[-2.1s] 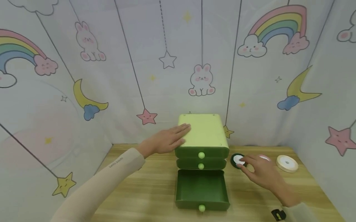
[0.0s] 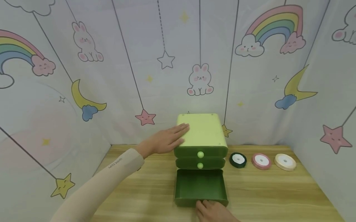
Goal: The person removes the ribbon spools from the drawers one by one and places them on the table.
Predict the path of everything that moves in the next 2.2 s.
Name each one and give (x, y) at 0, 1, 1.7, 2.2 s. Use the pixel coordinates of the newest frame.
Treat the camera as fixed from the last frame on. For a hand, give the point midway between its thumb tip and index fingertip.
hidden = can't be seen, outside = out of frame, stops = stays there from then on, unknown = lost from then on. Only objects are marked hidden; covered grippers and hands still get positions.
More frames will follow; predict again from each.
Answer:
green bottom drawer with round knob: (201, 188) (201, 176) (200, 173) (200, 173)
right hand: (194, 216) (198, 181) (197, 176) (197, 175)

